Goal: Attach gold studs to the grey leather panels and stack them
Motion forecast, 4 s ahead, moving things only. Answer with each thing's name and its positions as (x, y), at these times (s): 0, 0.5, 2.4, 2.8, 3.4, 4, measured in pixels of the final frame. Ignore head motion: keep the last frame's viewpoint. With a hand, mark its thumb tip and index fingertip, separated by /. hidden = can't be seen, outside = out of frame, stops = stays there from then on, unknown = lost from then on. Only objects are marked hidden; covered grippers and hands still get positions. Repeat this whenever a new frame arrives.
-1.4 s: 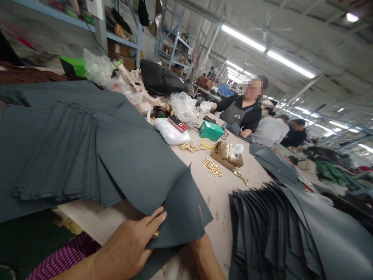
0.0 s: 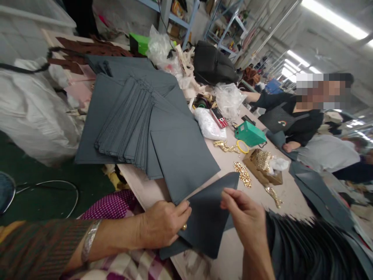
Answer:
grey leather panel: (207, 218) (207, 211) outside outside stops
handful of gold studs: (184, 226) (183, 231) hidden (195, 234) (168, 207) (160, 193)
right hand: (225, 194)/(224, 191) (192, 203)/(187, 208) unknown

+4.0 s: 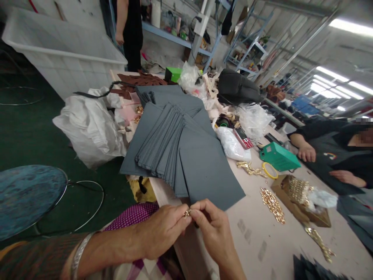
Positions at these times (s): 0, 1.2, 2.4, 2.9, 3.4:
grey leather panel: (210, 171) (202, 238) (233, 246) (229, 239) (234, 238)
gold stud: (189, 211) (202, 228) hidden hidden hidden
left hand: (189, 219)/(188, 232) (197, 223)/(198, 221) (190, 236)/(214, 223) (184, 238)/(212, 229) (194, 244)/(213, 233)
right hand: (192, 210)/(190, 217) (204, 227)/(202, 232) (244, 223)/(240, 221) (281, 221)/(277, 220) (285, 217)/(282, 218)

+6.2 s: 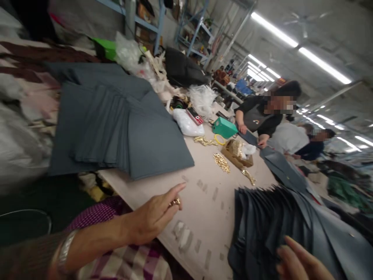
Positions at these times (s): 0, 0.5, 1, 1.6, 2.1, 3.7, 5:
grey leather panel: (159, 144) (159, 144) (159, 144) (159, 144) (155, 145) (189, 193) (186, 196)
handful of gold studs: (175, 203) (169, 197) hidden hidden (117, 207) hidden hidden
left hand: (176, 205)/(188, 186) (167, 202)/(176, 177) (163, 200)/(171, 175) (153, 195)/(161, 171) (130, 206)/(137, 193) (151, 209)/(175, 192) (162, 214)/(174, 198)

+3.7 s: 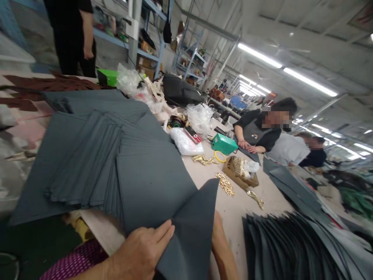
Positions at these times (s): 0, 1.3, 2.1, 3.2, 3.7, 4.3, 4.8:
grey leather panel: (189, 233) (186, 240) (184, 244) (200, 257) outside (345, 258) (345, 258)
handful of gold studs: hidden hidden hidden hidden (164, 231) (165, 254) (119, 248)
gold stud: hidden hidden hidden (187, 219) outside hidden hidden
left hand: (142, 259)/(173, 228) (156, 265)/(172, 239) (146, 259)/(170, 243) unknown
right hand: (205, 206)/(203, 212) (197, 213)/(197, 211) (171, 230)/(170, 232) (234, 201)/(229, 192) outside (193, 269)/(188, 254) (160, 218)/(156, 217)

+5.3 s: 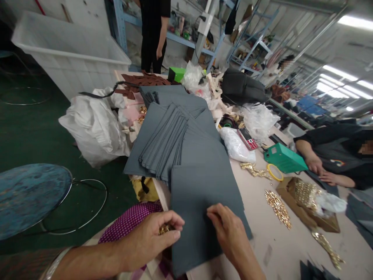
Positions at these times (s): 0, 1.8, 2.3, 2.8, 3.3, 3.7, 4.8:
grey leather panel: (203, 214) (237, 246) (233, 243) (235, 240) (232, 235) (229, 230) (348, 275)
left hand: (181, 234)/(184, 228) (190, 240)/(214, 224) (185, 241)/(212, 228) (197, 250)/(214, 233) (200, 251)/(205, 241) (203, 248)/(207, 241) unknown
right hand: (211, 211)/(208, 216) (245, 220)/(242, 217) (285, 221)/(281, 222) (283, 221)/(282, 220) (212, 224)/(208, 230) (211, 222)/(211, 225) outside

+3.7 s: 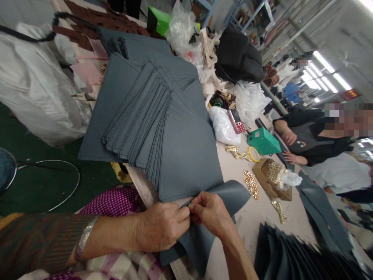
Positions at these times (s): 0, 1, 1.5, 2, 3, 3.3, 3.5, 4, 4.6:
grey leather panel: (210, 216) (289, 234) hidden hidden hidden hidden hidden hidden hidden
handful of gold studs: hidden hidden (191, 225) (195, 240) hidden hidden hidden hidden (162, 211)
right hand: (192, 205)/(192, 208) outside unknown

